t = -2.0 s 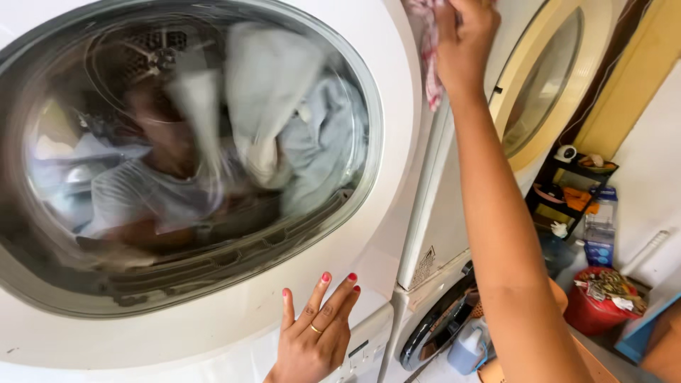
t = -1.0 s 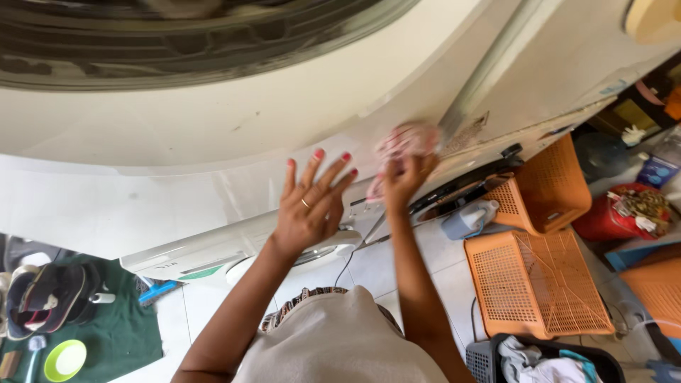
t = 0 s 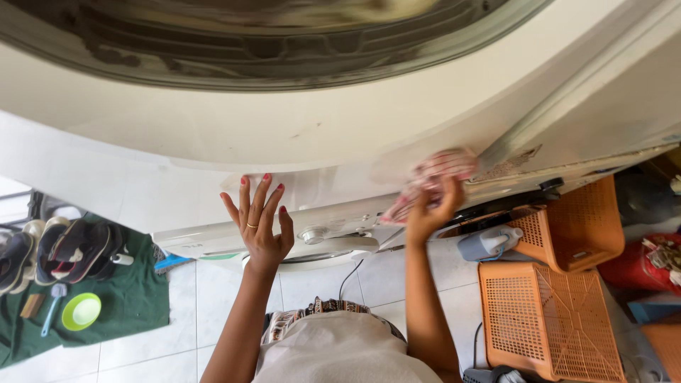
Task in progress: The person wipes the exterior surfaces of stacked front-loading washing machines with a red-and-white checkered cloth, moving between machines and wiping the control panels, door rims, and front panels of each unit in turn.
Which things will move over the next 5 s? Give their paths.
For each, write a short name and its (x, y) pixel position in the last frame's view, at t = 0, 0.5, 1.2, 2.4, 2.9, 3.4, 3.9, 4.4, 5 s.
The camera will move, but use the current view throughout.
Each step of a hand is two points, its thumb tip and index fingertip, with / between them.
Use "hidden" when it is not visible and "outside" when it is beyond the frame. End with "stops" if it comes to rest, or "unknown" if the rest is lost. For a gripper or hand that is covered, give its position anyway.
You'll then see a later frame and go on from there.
red-and-white checkered cloth: (434, 178) (401, 182) (448, 160) (218, 170) (172, 159) (165, 174) (170, 177) (168, 180) (171, 164)
left hand: (279, 207)/(284, 189) (279, 218)/(290, 203) (216, 222)/(220, 203) (53, 215)/(43, 194) outside outside outside outside outside
right hand: (420, 189)/(434, 178) (404, 187)/(413, 175) (430, 173)/(444, 157) (199, 185)/(210, 176) (165, 181)/(161, 167) (159, 192)/(145, 180) (168, 198)/(159, 183) (165, 197)/(165, 182) (156, 187)/(166, 173)

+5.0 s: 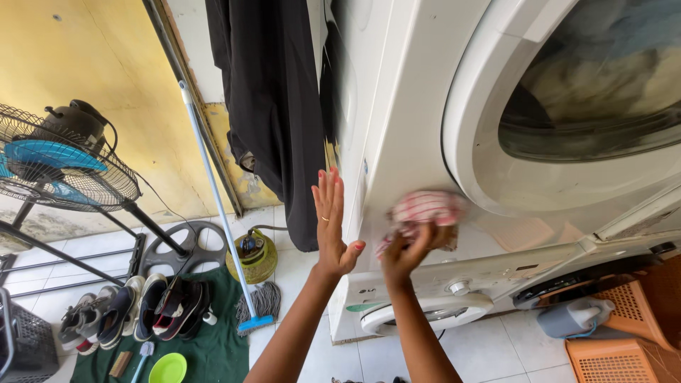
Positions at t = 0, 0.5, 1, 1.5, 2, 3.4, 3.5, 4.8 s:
red-and-white checkered cloth: (424, 215) (439, 224) (405, 228) (394, 206) (432, 212) (495, 242) (537, 238) (518, 232)
left hand: (363, 240)/(336, 178) (311, 173)/(300, 148) (327, 215)/(322, 194) (350, 252)/(333, 217) (353, 258)/(340, 224) (451, 279)/(442, 256) (461, 279)/(452, 256) (502, 253)/(498, 229)
right hand: (402, 234)/(423, 222) (425, 241)/(445, 227) (391, 245)/(403, 231) (380, 230)/(380, 219) (409, 236)/(421, 221) (485, 257)/(498, 245) (516, 248)/(541, 233) (506, 249)/(523, 237)

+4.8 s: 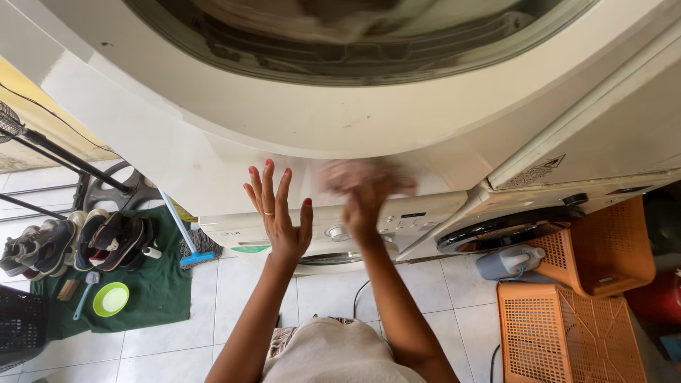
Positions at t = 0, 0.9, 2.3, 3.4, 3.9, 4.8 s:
red-and-white checkered cloth: (364, 178) (454, 164) (308, 195) (198, 153) (110, 104) outside
left hand: (304, 199)/(288, 172) (303, 207)/(289, 180) (213, 200)/(204, 187) (123, 203)/(105, 180) (99, 228)/(99, 178) outside
right hand: (357, 196)/(361, 183) (431, 181)/(456, 163) (305, 209)/(317, 196) (176, 170)/(183, 161) (88, 153)/(87, 121) (81, 119)/(104, 96)

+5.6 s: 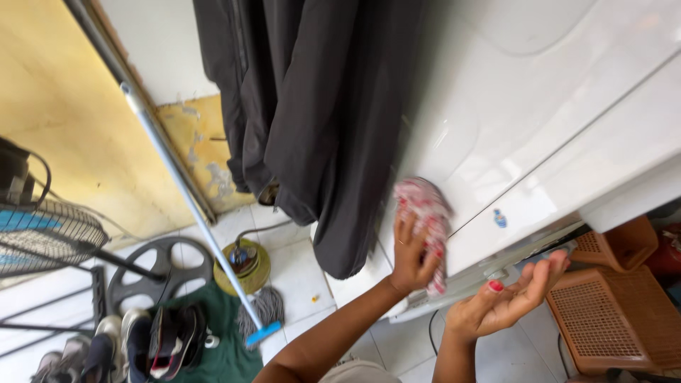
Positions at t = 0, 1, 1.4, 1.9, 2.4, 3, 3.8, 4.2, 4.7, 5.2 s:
red-and-white checkered cloth: (424, 221) (448, 254) (507, 204) (449, 265) (443, 274) (449, 261) (596, 151) outside outside outside
left hand: (440, 245)/(432, 215) (466, 282)/(461, 273) (514, 236)/(536, 221) (456, 277)/(483, 258) (452, 288)/(466, 267) (468, 263)/(477, 253) (603, 174)/(621, 150) outside unknown
right hand: (501, 279)/(545, 260) (582, 293)/(611, 266) (615, 291)/(632, 261) (620, 294)/(658, 264) (542, 315)/(575, 281) (582, 288)/(617, 259) (674, 221)/outside outside (679, 225)/outside outside

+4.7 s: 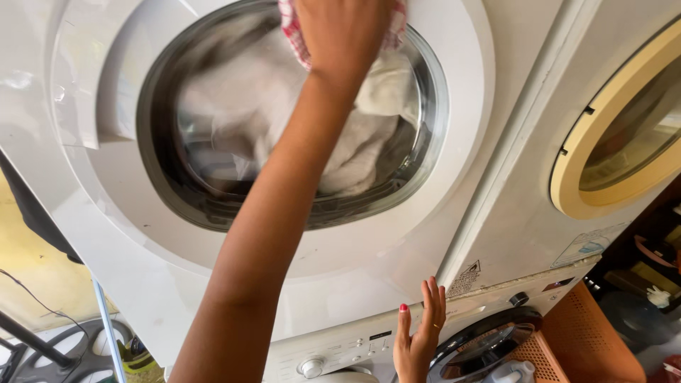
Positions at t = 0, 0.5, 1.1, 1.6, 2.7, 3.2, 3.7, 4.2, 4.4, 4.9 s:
red-and-white checkered cloth: (436, 141) (460, 92) (411, 233) (236, 328) (458, 141) (462, 59) (95, 69) (261, 257) (370, 220) (316, 194)
right hand: (403, 306)/(423, 282) (445, 295)/(463, 270) (459, 284)/(474, 259) (448, 284)/(461, 261) (463, 272)/(475, 245) (450, 257)/(462, 229) (421, 255)/(432, 226) (408, 280)/(418, 250) (416, 288)/(425, 257) (470, 289)/(483, 264)

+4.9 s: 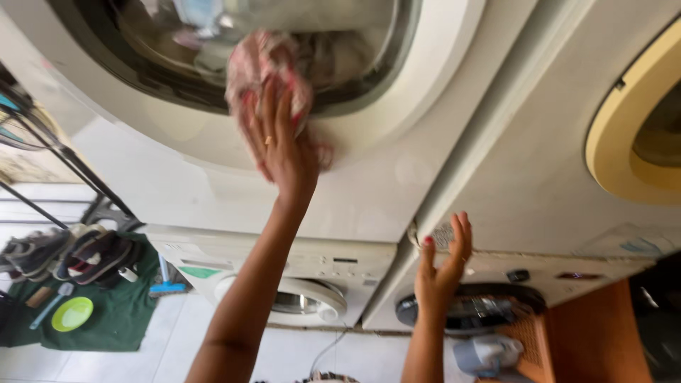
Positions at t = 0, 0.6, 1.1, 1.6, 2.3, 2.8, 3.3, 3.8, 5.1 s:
red-and-white checkered cloth: (270, 87) (231, 203) (308, 234) (227, 209) (369, 246) (232, 239) (374, 248) (241, 195) (392, 87)
left hand: (303, 135)/(296, 100) (268, 199)/(234, 184) (313, 240)/(317, 221) (252, 208)/(239, 190) (369, 259)/(386, 249) (245, 227)/(224, 221) (341, 294)/(343, 266) (213, 278)/(200, 259) (162, 187)/(164, 163)
right hand: (426, 237)/(453, 216) (433, 240)/(459, 219) (405, 245)/(426, 221) (363, 250)/(381, 226) (414, 278)/(438, 257) (404, 267)/(421, 245) (387, 262)/(393, 246) (243, 212)/(230, 199) (366, 104)/(379, 61)

